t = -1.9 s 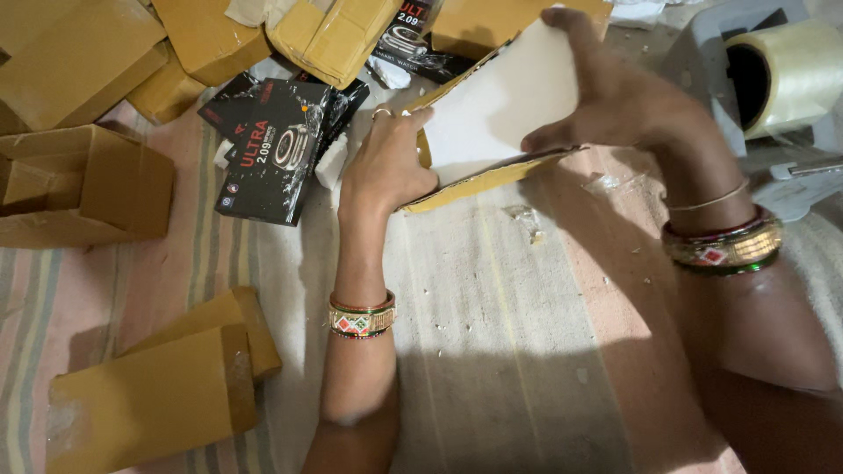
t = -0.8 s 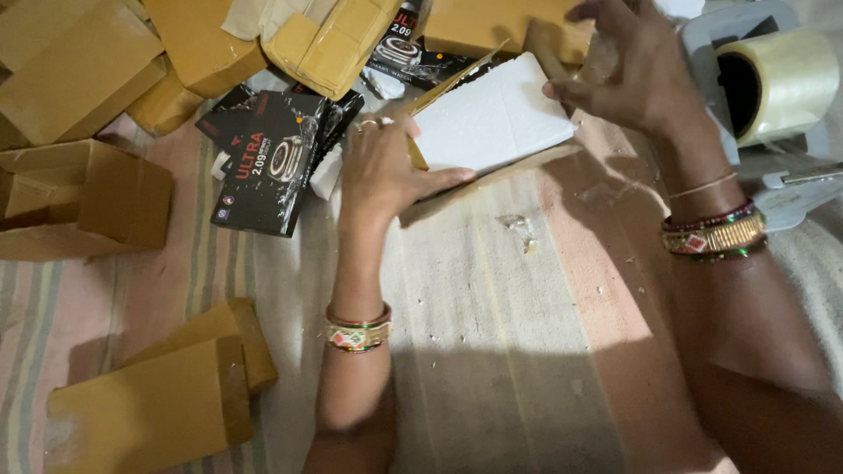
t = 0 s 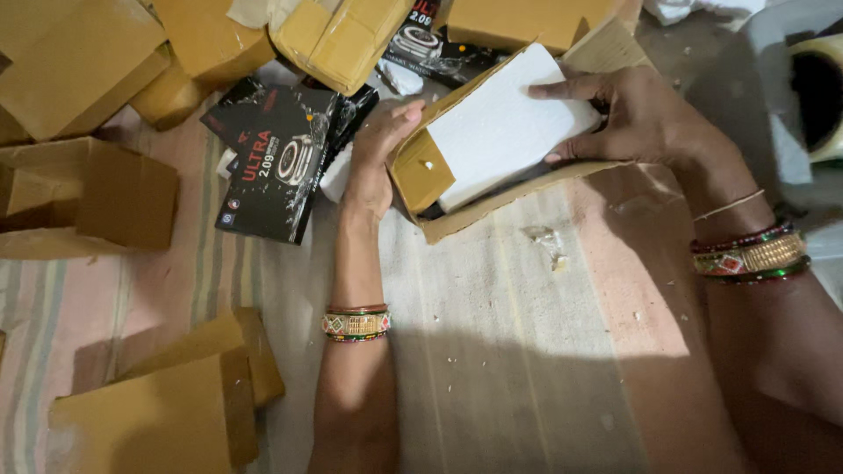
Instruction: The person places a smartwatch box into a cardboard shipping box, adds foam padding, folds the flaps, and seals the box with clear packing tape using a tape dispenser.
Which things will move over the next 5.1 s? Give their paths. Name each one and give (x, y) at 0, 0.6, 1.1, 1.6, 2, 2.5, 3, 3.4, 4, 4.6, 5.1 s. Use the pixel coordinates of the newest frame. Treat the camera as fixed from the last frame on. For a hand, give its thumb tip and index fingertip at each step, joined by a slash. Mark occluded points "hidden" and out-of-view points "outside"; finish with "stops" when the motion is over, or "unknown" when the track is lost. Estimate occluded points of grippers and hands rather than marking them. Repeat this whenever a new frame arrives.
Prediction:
yellow-brown taped cardboard shipping box: (498, 142) (487, 162) (485, 173) (477, 169) (475, 176) (465, 174) (481, 189) (484, 192) (475, 180) (482, 172) (493, 181)
white foam padding sheet: (507, 126) (485, 150) (483, 159) (476, 156) (474, 164) (459, 168) (470, 191) (468, 197) (475, 192) (470, 183) (487, 192)
left hand: (411, 119)/(416, 102) (462, 153)/(431, 115) (438, 134)/(418, 116) (488, 165)/(450, 103) (482, 170)/(431, 102) (460, 177)/(431, 117) (482, 193)/(448, 124) (489, 195)/(445, 126) (437, 193)/(420, 157) (418, 168)/(398, 129) (454, 185)/(397, 127)
right hand: (550, 165)/(528, 93) (530, 187)/(511, 130) (534, 189)/(511, 109) (553, 142)/(584, 95) (561, 114)/(555, 110) (561, 102)/(539, 110) (530, 126)/(509, 111) (510, 152)/(525, 116) (517, 150)/(535, 109) (569, 128)/(552, 82) (550, 146)/(545, 103)

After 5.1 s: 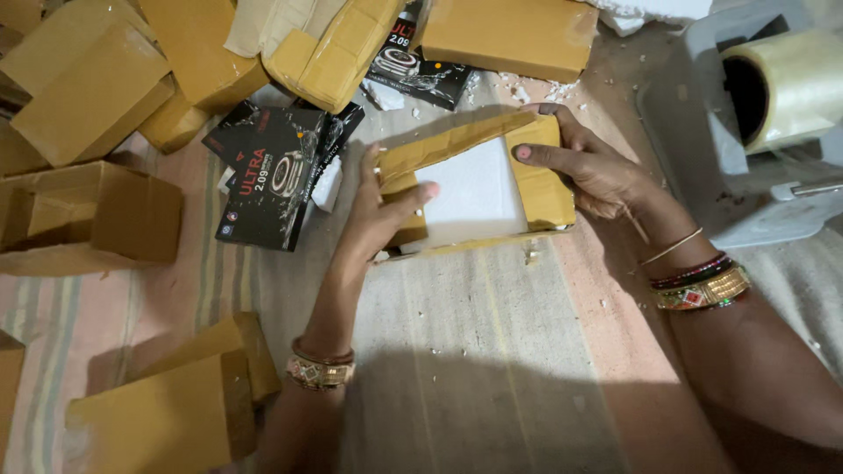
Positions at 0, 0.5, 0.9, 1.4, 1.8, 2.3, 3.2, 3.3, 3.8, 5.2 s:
yellow-brown taped cardboard shipping box: (474, 184) (472, 183) (468, 186) (468, 188) (467, 198) (467, 193) (463, 189) (465, 195) (473, 188) (479, 201)
white foam padding sheet: (469, 195) (481, 186) (496, 181) (486, 201) (479, 198) (457, 228) (458, 169) (465, 166) (480, 155) (461, 208)
left hand: (439, 190)/(385, 141) (483, 230)/(505, 155) (507, 229)/(533, 158) (492, 239)/(495, 198) (494, 230)/(500, 156) (481, 212)/(498, 140) (501, 254)/(532, 182) (502, 243)/(529, 188) (511, 226)/(510, 196) (420, 158)/(413, 126)
right hand: (521, 149)/(517, 112) (525, 198)/(565, 125) (548, 155)/(564, 192) (517, 180)/(528, 195) (524, 204)/(538, 176) (501, 212)/(510, 208) (535, 211)/(548, 168) (531, 211)/(546, 162) (538, 200)/(513, 127) (498, 174)/(509, 128)

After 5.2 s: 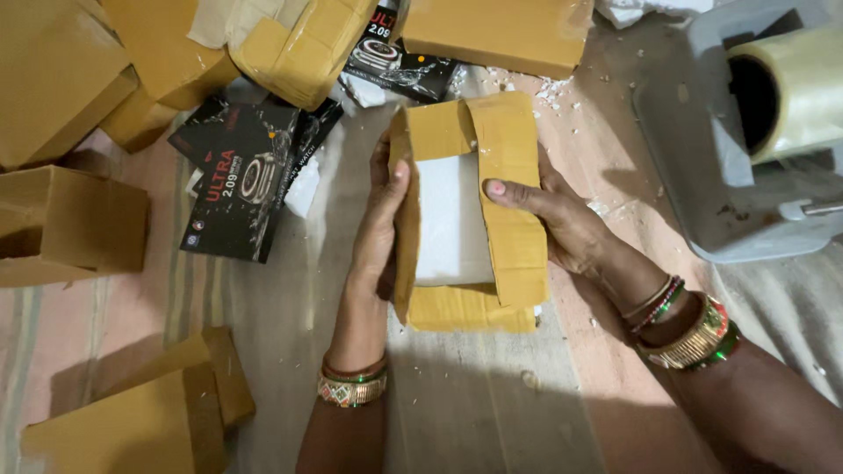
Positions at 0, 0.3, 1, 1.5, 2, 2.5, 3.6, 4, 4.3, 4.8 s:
yellow-brown taped cardboard shipping box: (470, 213) (469, 216) (479, 219) (491, 221) (486, 222) (494, 222) (471, 239) (468, 234) (469, 229) (479, 234)
white foam padding sheet: (450, 220) (465, 226) (472, 221) (492, 225) (488, 220) (489, 228) hidden hidden hidden hidden
left hand: (403, 169)/(398, 126) (446, 180)/(399, 128) (452, 170)/(407, 133) (466, 182)/(433, 131) (474, 177)/(431, 124) (479, 176)/(466, 140) (427, 313)/(447, 218) (461, 287)/(439, 228) (441, 254)/(433, 225) (441, 257)/(439, 242)
right hand: (491, 188)/(504, 128) (482, 199)/(527, 95) (494, 176)/(538, 110) (513, 152)/(519, 125) (515, 166)/(554, 128) (503, 172)/(480, 143) (543, 295)/(464, 176) (524, 271)/(453, 164) (522, 282)/(475, 169) (539, 298)/(506, 196)

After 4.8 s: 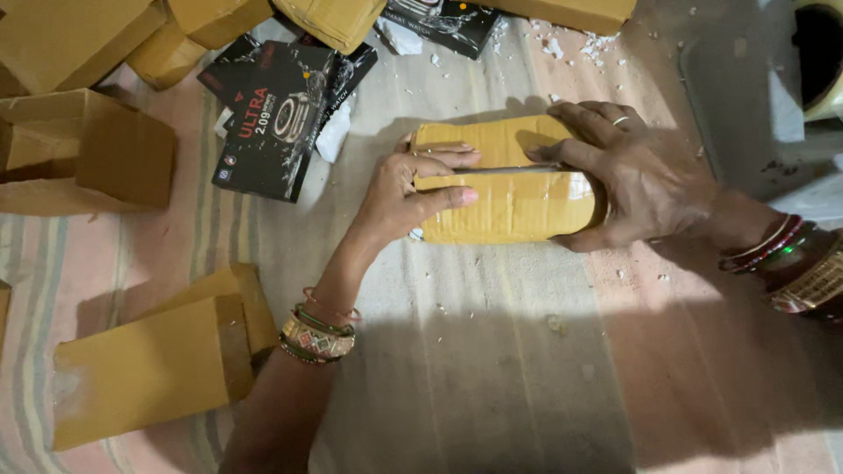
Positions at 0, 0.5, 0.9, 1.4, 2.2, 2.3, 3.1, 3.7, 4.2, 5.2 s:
yellow-brown taped cardboard shipping box: (508, 179) (496, 136) (536, 143) (535, 140) (554, 114) (561, 90) (597, 94) (598, 94) (595, 104) (584, 117)
white foam padding sheet: hidden (489, 116) (548, 115) (530, 125) (550, 81) (546, 75) hidden hidden (577, 168) (581, 157)
left hand: (469, 200)/(466, 186) (516, 180)/(464, 141) (518, 168)/(502, 134) (530, 146)/(469, 106) (568, 103)/(466, 37) (585, 117)/(464, 31) (601, 171)/(488, 75) (630, 108)/outside (619, 107)/(582, 38) (596, 78)/(587, 29)
right hand: (565, 245)/(538, 141) (525, 215)/(546, 125) (607, 108)/(595, 110) (559, 144)/(582, 70) (565, 140)/(648, 48) (570, 148)/(658, 47) (658, 8)/outside (624, 27)/(654, 33) (669, 25)/(635, 32) outside/(645, 18)

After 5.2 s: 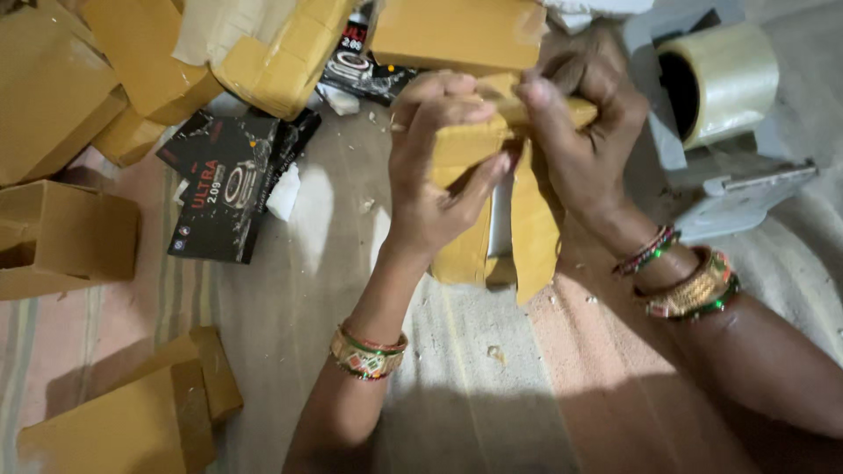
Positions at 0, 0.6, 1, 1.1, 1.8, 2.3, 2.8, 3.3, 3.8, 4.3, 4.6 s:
yellow-brown taped cardboard shipping box: (498, 184) (487, 182) (477, 187) (477, 189) (467, 189) (460, 191) (484, 221) (490, 215) stops
white foam padding sheet: (501, 219) (484, 166) (477, 170) (477, 172) (477, 174) (452, 183) (478, 215) (487, 218) (484, 232) (483, 214) (483, 202)
left hand: (501, 153)/(482, 118) (461, 117)/(442, 104) (459, 120)/(448, 104) (460, 121)/(448, 105) (464, 170)/(396, 113) (434, 165)/(436, 149) (457, 186)/(457, 160) (472, 184)/(459, 157) (472, 183)/(442, 151) (461, 173)/(425, 141) (442, 241)/(452, 201)
right hand: (532, 76)/(538, 100) (490, 108)/(514, 81) (457, 235)/(502, 155) (455, 242)/(497, 163) (473, 230)/(517, 158) (528, 196)/(505, 172) (578, 125)/(520, 122) (527, 144)/(522, 136) (508, 151)/(517, 137) (487, 177)/(518, 128) (489, 171)/(508, 129)

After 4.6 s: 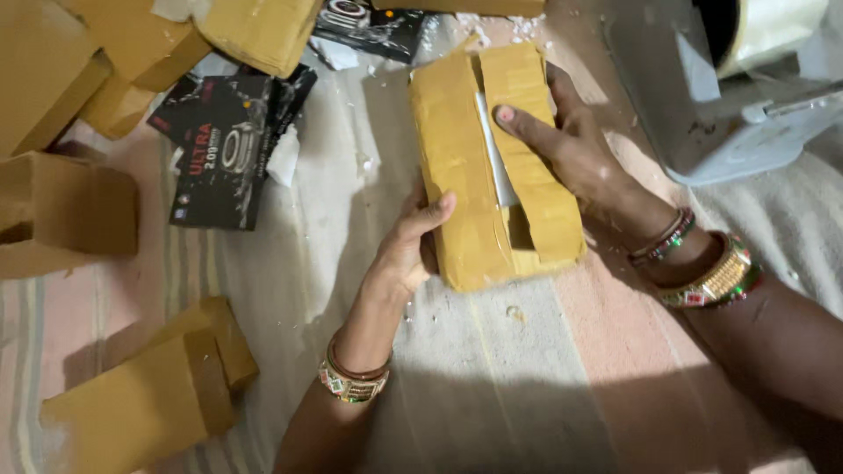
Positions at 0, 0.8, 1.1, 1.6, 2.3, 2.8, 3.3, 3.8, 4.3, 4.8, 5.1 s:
yellow-brown taped cardboard shipping box: (497, 167) (510, 158) (515, 156) (520, 141) (535, 132) (497, 163) (477, 188) (466, 189) (476, 190) (475, 198) (486, 198)
left hand: (454, 199)/(460, 158) (488, 153)/(482, 140) (495, 156)/(478, 145) (510, 125)/(472, 67) (553, 144)/(509, 86) (518, 204)/(491, 115) (455, 237)/(423, 173) (427, 214)/(416, 195) (461, 252)/(413, 173) (440, 250)/(421, 185) (434, 248)/(417, 170)
right hand: (502, 119)/(519, 71) (504, 166)/(545, 72) (509, 167)/(566, 74) (525, 142)/(600, 71) (554, 177)/(551, 148) (558, 199)/(491, 134) (552, 228)/(483, 170) (545, 232)/(491, 183) (522, 239)/(458, 170) (510, 250)/(453, 132) (506, 250)/(453, 150)

